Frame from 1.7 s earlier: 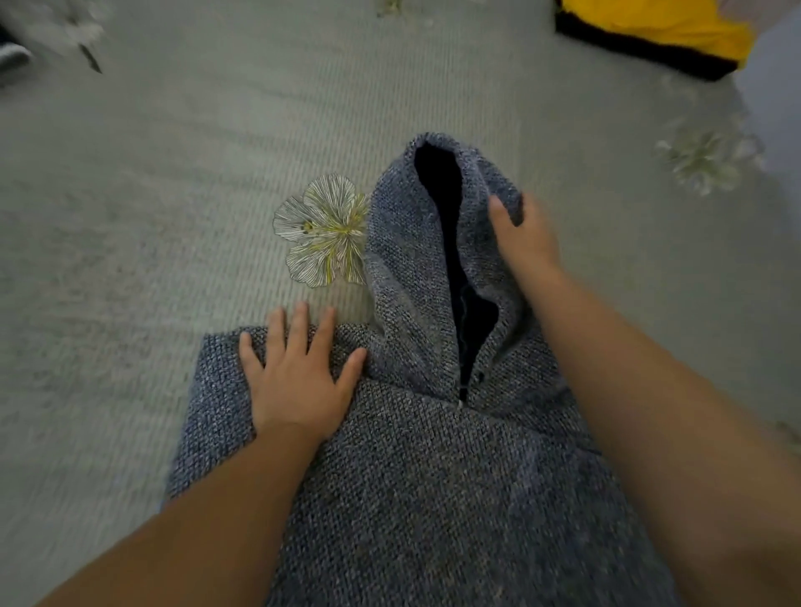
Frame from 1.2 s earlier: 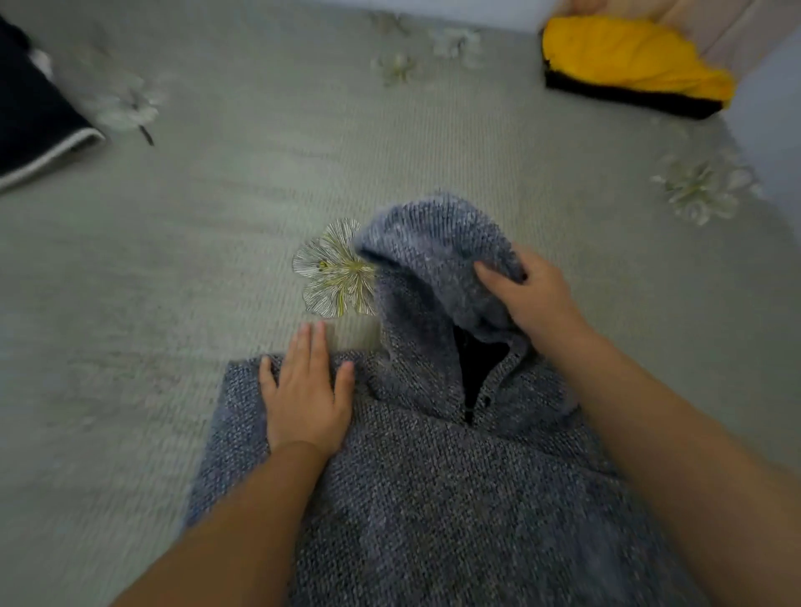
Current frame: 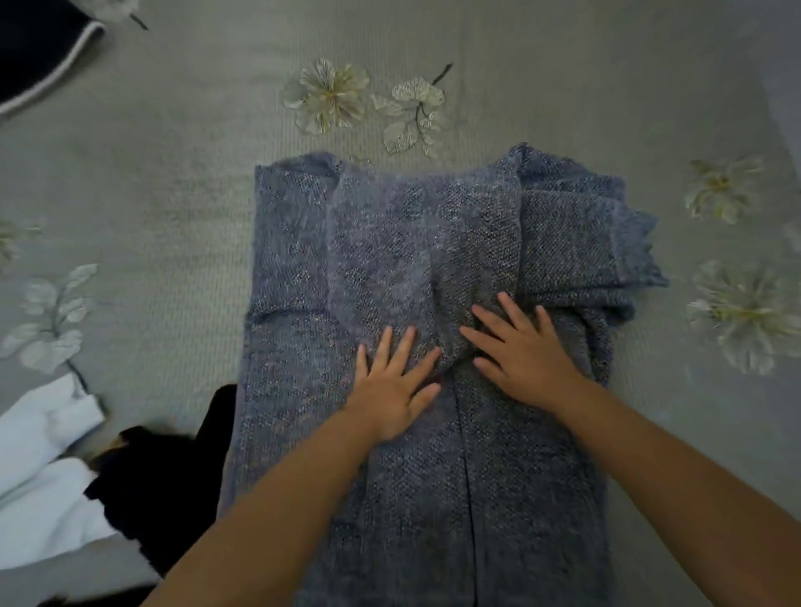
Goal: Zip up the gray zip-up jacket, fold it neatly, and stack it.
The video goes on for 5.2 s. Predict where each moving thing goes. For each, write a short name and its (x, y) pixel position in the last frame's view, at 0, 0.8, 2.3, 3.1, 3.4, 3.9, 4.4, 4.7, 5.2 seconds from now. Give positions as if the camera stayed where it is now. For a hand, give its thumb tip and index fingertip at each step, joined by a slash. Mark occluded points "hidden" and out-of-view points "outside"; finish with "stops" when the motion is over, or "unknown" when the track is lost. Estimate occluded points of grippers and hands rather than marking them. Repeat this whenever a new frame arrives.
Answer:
gray knit zip-up hooded jacket: (432, 375) (418, 433) (429, 473) (463, 514) (452, 500) (448, 493) (443, 501) outside hidden
left hand: (436, 382)/(436, 342) outside outside/(452, 585) outside outside outside outside outside unknown
right hand: (468, 354)/(457, 318) outside outside outside outside outside outside outside unknown

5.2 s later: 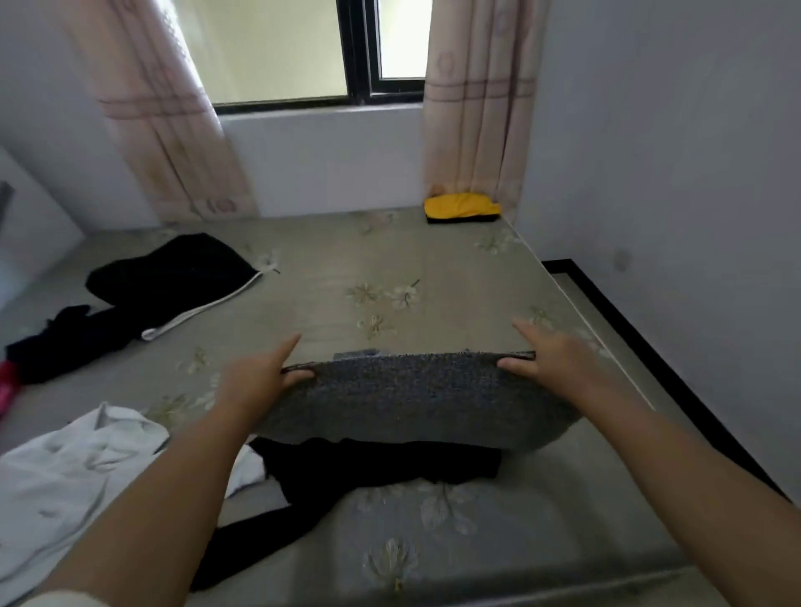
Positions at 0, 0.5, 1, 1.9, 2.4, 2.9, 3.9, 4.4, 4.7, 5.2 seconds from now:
gray knit zip-up hooded jacket: (413, 400) (418, 370) (419, 390) (418, 385) (428, 402) (427, 397) (422, 394) (443, 347) (592, 271) outside
left hand: (309, 368)/(296, 325) (355, 318)/(346, 289) (369, 340)/(363, 320) (455, 374)/(450, 364) (470, 404)/(464, 383) (407, 376)/(392, 374) (407, 351)/(408, 346) (429, 332)/(445, 301) (570, 244)/(568, 237) outside
right hand: (495, 360)/(509, 317) (475, 317)/(487, 296) (459, 337)/(471, 328) (514, 393)/(529, 394) (532, 422)/(538, 408) (464, 381)/(473, 377) (442, 376)/(443, 358) (472, 343)/(475, 300) (625, 288)/(643, 228) outside

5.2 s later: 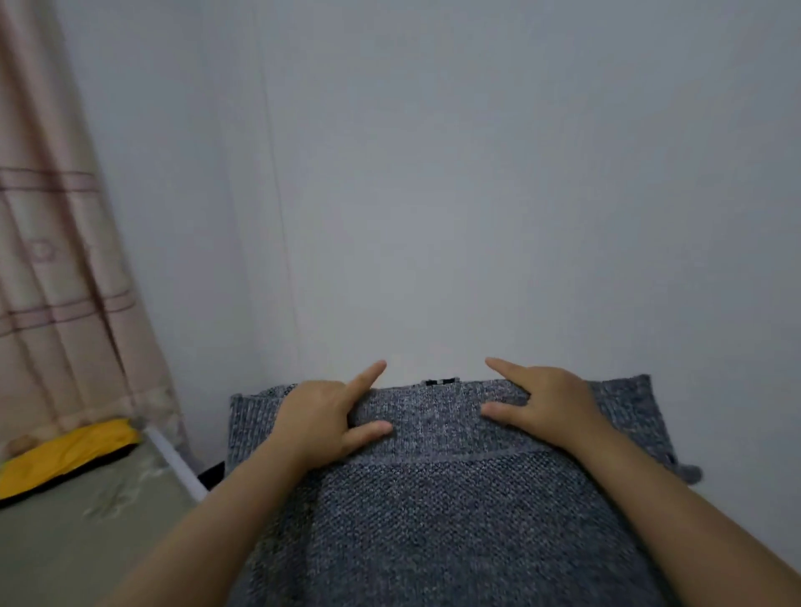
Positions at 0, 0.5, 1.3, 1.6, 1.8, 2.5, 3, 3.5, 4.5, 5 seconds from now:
gray knit zip-up hooded jacket: (451, 501) (466, 328) (288, 370) (222, 356) (191, 359) (92, 387) (67, 403) (33, 405) (48, 445) (49, 427)
left hand: (386, 444)/(390, 345) (418, 297)/(428, 276) (245, 364)/(219, 340) (184, 360)/(147, 340) (152, 368)/(113, 350) (49, 394)/(12, 389) (33, 424)/outside outside (42, 462)/(14, 474) (51, 468)/(24, 484)
right hand: (475, 410)/(474, 347) (502, 310)/(469, 265) (275, 342)/(254, 325) (212, 341)/(195, 321) (181, 352)/(166, 329) (88, 386)/(107, 383) (73, 404)/(79, 399) (37, 410)/(37, 408) (60, 444)/(51, 452) (54, 434)/(37, 448)

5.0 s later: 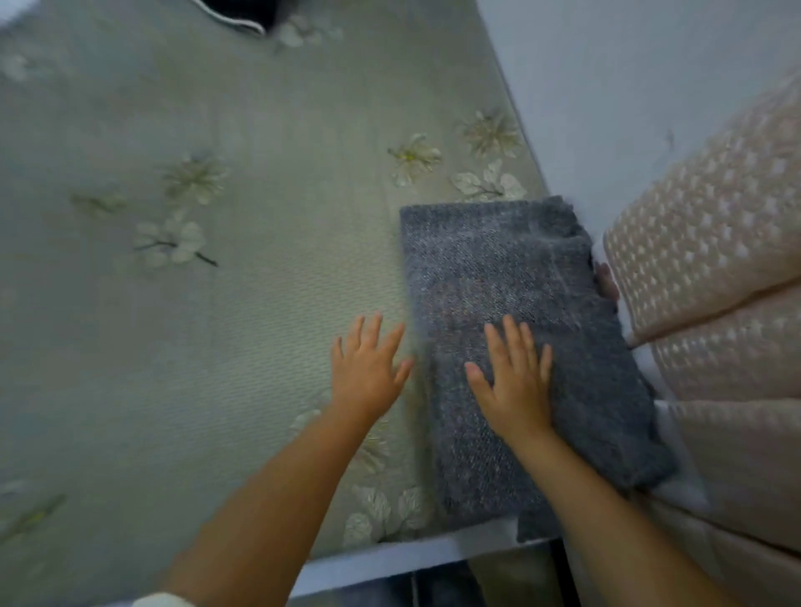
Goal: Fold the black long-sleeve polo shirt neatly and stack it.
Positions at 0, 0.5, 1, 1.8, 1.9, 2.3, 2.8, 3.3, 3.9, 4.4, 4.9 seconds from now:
left hand: (409, 355)/(398, 317) outside outside outside outside outside outside outside outside outside outside
right hand: (467, 360)/(485, 324) outside outside outside outside outside outside outside outside outside outside

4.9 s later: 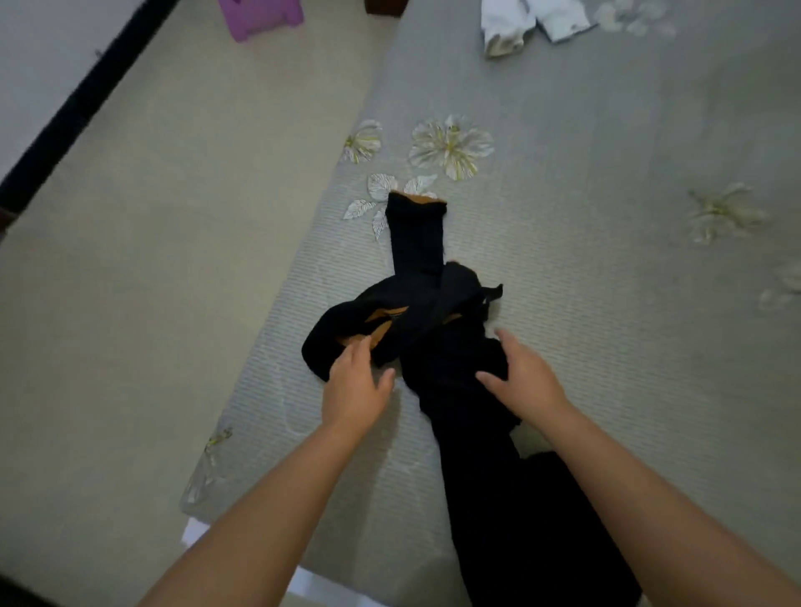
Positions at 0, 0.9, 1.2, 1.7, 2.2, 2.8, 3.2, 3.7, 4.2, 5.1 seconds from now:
black long-sleeve polo shirt: (461, 400) (414, 464) (426, 463) (427, 476) (496, 444) (510, 446) (513, 447) (566, 454) (750, 388) hidden
left hand: (390, 362)/(367, 330) (336, 420)/(322, 375) (336, 419)/(338, 404) (304, 445)/(306, 411) (446, 346)/(452, 340) (417, 345)/(398, 322) (535, 346)/(519, 307) (577, 328)/(560, 344) outside unknown
right hand: (476, 368)/(491, 331) (397, 380)/(400, 363) (451, 351)/(444, 338) (400, 401)/(401, 392) (594, 312)/(584, 322) (563, 385)/(629, 377) (640, 387)/(624, 393) (719, 458)/(704, 453) outside unknown

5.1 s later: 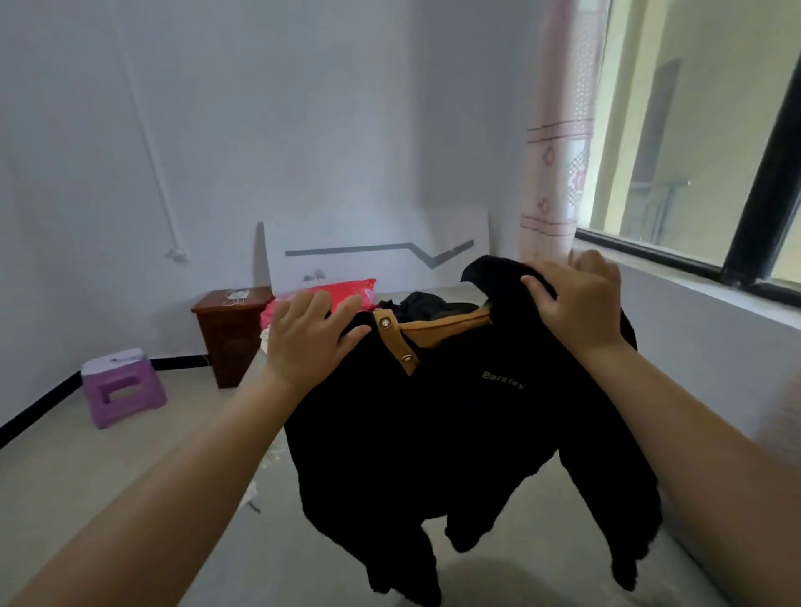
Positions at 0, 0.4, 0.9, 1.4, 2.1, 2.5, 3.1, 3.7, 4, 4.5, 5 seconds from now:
black long-sleeve polo shirt: (438, 432) (442, 544) (393, 551) (386, 583) (385, 550) (372, 560) (391, 540) (385, 557) (385, 557) (380, 579) (381, 579)
left hand: (369, 311)/(346, 301) (336, 355)/(318, 330) (338, 431)/(323, 424) (332, 473)/(336, 467) (370, 495)/(366, 482) (419, 529)/(413, 511) outside outside outside outside outside
right hand: (529, 277)/(530, 264) (528, 317)/(532, 313) (439, 406)/(442, 404) (426, 454)/(420, 448) (436, 497)/(454, 482) (496, 480)/(503, 481) outside outside outside outside outside

